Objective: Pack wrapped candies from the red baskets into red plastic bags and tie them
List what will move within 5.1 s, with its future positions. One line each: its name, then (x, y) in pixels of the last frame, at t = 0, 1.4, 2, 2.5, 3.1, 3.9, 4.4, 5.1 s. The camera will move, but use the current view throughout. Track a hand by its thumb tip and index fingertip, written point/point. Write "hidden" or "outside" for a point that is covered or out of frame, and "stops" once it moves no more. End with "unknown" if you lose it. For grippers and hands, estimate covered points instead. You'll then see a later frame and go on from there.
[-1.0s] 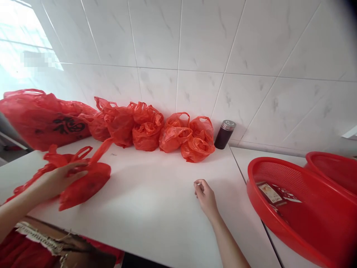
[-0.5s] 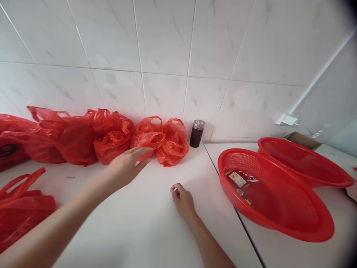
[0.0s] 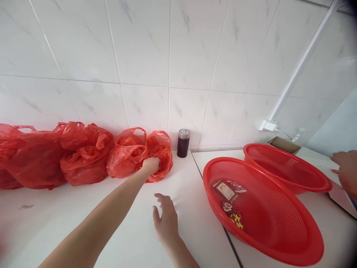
red plastic bag: (157, 160) (125, 229) (136, 238) (158, 262) outside (171, 252) (180, 251) (179, 253)
dark red candy with white heart: (228, 207) (228, 207) (228, 207) (228, 207) (218, 213) (194, 226) outside outside
left hand: (164, 160)/(162, 157) (63, 249)/(58, 257) (109, 229)/(113, 233) outside/(128, 238) outside/(138, 235) outside/(150, 225) outside/(148, 230) outside/(139, 234)
right hand: (157, 208)/(155, 197) (162, 209)/(163, 202) (170, 255)/(155, 254) (198, 239)/(192, 215) unknown

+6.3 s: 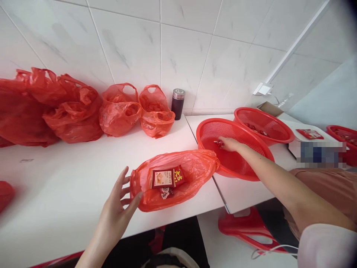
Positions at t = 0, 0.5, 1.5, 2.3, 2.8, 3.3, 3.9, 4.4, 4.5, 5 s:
red plastic bag: (173, 179) (171, 182) (166, 185) (169, 185) (149, 182) (132, 183) (113, 173) (122, 169) (118, 172) (102, 199)
dark red packet with cream label: (163, 179) (163, 179) (167, 176) (166, 174) (159, 180) (132, 181) hidden hidden hidden hidden
red and white candy packet: (219, 143) (190, 154) (152, 193) (152, 193) (138, 191) hidden hidden hidden hidden hidden
left hand: (140, 190)/(127, 168) (137, 186)/(137, 178) (130, 191)/(131, 205) (138, 184)/(141, 192) (101, 178)/(105, 162) (97, 148)/(102, 138) (38, 152)/(45, 139) (24, 118)/(52, 123) (20, 103)/(50, 109) (120, 135)/(119, 148)
right hand: (216, 146)/(215, 144) (191, 157)/(183, 154) (178, 182)/(169, 166) (168, 190)/(162, 171) (178, 189)/(182, 179) (184, 156)/(179, 145) (164, 117)/(166, 113) (168, 105)/(168, 98) (165, 105)/(162, 97) (78, 122)/(52, 119)

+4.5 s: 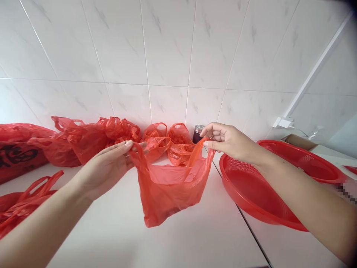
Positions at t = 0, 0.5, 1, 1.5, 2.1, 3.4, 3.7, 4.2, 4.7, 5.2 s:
red plastic bag: (170, 192) (162, 209) (158, 203) (172, 206) (174, 202) (176, 199) (176, 199) (177, 201) (175, 201) (178, 203)
left hand: (134, 144)/(142, 146) (175, 164)/(170, 173) (172, 173)/(171, 182) (170, 169)/(177, 165) (152, 191)/(158, 193) (161, 187)/(163, 186) (161, 184)/(163, 185) (176, 187)/(176, 189) (175, 186)/(175, 189) (167, 185)/(170, 193)
right hand: (205, 145)/(202, 139) (159, 155)/(149, 153) (177, 177)/(173, 173) (177, 167)/(173, 171) (190, 178)/(193, 181) (188, 180)/(189, 182) (189, 179)/(190, 181) (184, 186)/(185, 184) (184, 185)/(186, 184) (194, 176)/(199, 183)

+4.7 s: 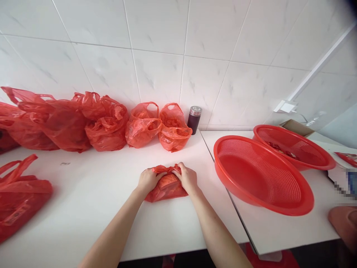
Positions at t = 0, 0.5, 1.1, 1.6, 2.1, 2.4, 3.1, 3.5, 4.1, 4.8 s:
red plastic bag: (166, 185) (169, 186) (171, 187) (173, 185) (89, 191) (37, 209) (31, 211) stops
left hand: (165, 171)/(165, 174) (155, 171)/(158, 179) (147, 175)/(152, 176) (173, 173)/(174, 174) (87, 173)/(88, 174) (26, 198)/(13, 188) (81, 205)/(80, 200) (150, 172)/(150, 163) (174, 154)/(173, 147) (172, 150)/(171, 147)
right hand: (174, 170)/(177, 169) (185, 162)/(190, 169) (195, 157)/(197, 163) (193, 160)/(194, 152) (178, 169)/(176, 170) (176, 171)/(175, 171) (176, 169)/(174, 171) (179, 119)/(178, 114) (172, 132)/(172, 129) (175, 125)/(174, 124)

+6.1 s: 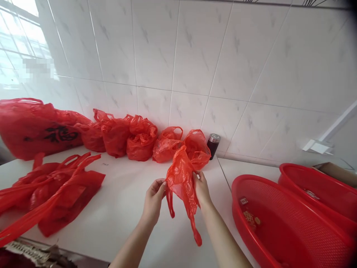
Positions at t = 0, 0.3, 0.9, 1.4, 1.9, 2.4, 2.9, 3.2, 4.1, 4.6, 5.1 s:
red plastic bag: (182, 181) (175, 192) (176, 205) (178, 227) (178, 217) (182, 223) (185, 220) (187, 230) (186, 256) (182, 229) (182, 217)
red candy packet with gold pattern: (252, 219) (252, 219) (252, 219) (252, 219) (252, 219) (252, 219) (252, 219) (252, 219) (224, 190) (187, 217) (189, 211)
red plastic basket: (290, 227) (290, 227) (290, 227) (290, 227) (290, 227) (290, 227) (290, 227) (290, 227) (254, 211) (253, 207) (253, 207)
left hand: (166, 181)/(167, 183) (149, 186)/(150, 188) (140, 207)/(147, 198) (153, 198)/(155, 204) (155, 210)/(158, 204) (142, 209)/(158, 204) (154, 231)/(169, 202) (156, 227)/(167, 207) (159, 227)/(161, 214) (159, 232)/(164, 201) (155, 205)/(150, 190)
right hand: (195, 172)/(192, 173) (197, 181)/(197, 178) (206, 197)/(201, 192) (191, 232)/(181, 228) (200, 243)/(184, 213) (208, 251)/(198, 246) (200, 252)/(192, 231) (249, 262)/(238, 231) (230, 199)/(224, 181) (191, 223)/(183, 200) (219, 196)/(214, 185)

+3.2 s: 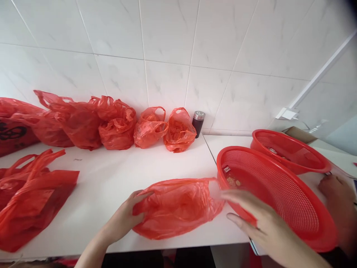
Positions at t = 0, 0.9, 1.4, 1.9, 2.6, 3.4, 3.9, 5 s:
red plastic bag: (176, 207) (176, 229) (171, 208) (170, 198) (165, 201) (168, 202) (167, 202) (159, 204)
red candy packet with gold pattern: (234, 182) (210, 164) (174, 197) (177, 190) stops
dark red candy with gold lettering: (264, 220) (264, 220) (264, 220) (264, 220) (162, 201) (154, 210) stops
small red candy with round emblem: hidden (203, 166) (203, 166) (203, 166) (203, 166) (200, 155) (160, 193) (160, 193)
small red candy with white label: (227, 169) (227, 169) (227, 169) (227, 169) (227, 169) (213, 156) (206, 148) (169, 207)
red plastic basket: (273, 197) (236, 176) stops
left hand: (145, 212)/(154, 191) (147, 212)/(149, 199) (148, 216)/(151, 186) (138, 193)/(133, 179) (136, 200)/(135, 198) (126, 204)/(130, 198) (131, 203)/(131, 201) (127, 207)/(126, 206)
right hand: (232, 221)/(222, 198) (215, 171)/(209, 156) (178, 202)/(169, 182) (204, 171)/(200, 162) (166, 191)/(162, 175) (201, 154)/(199, 155) (204, 153)/(201, 149) (191, 204)/(181, 200)

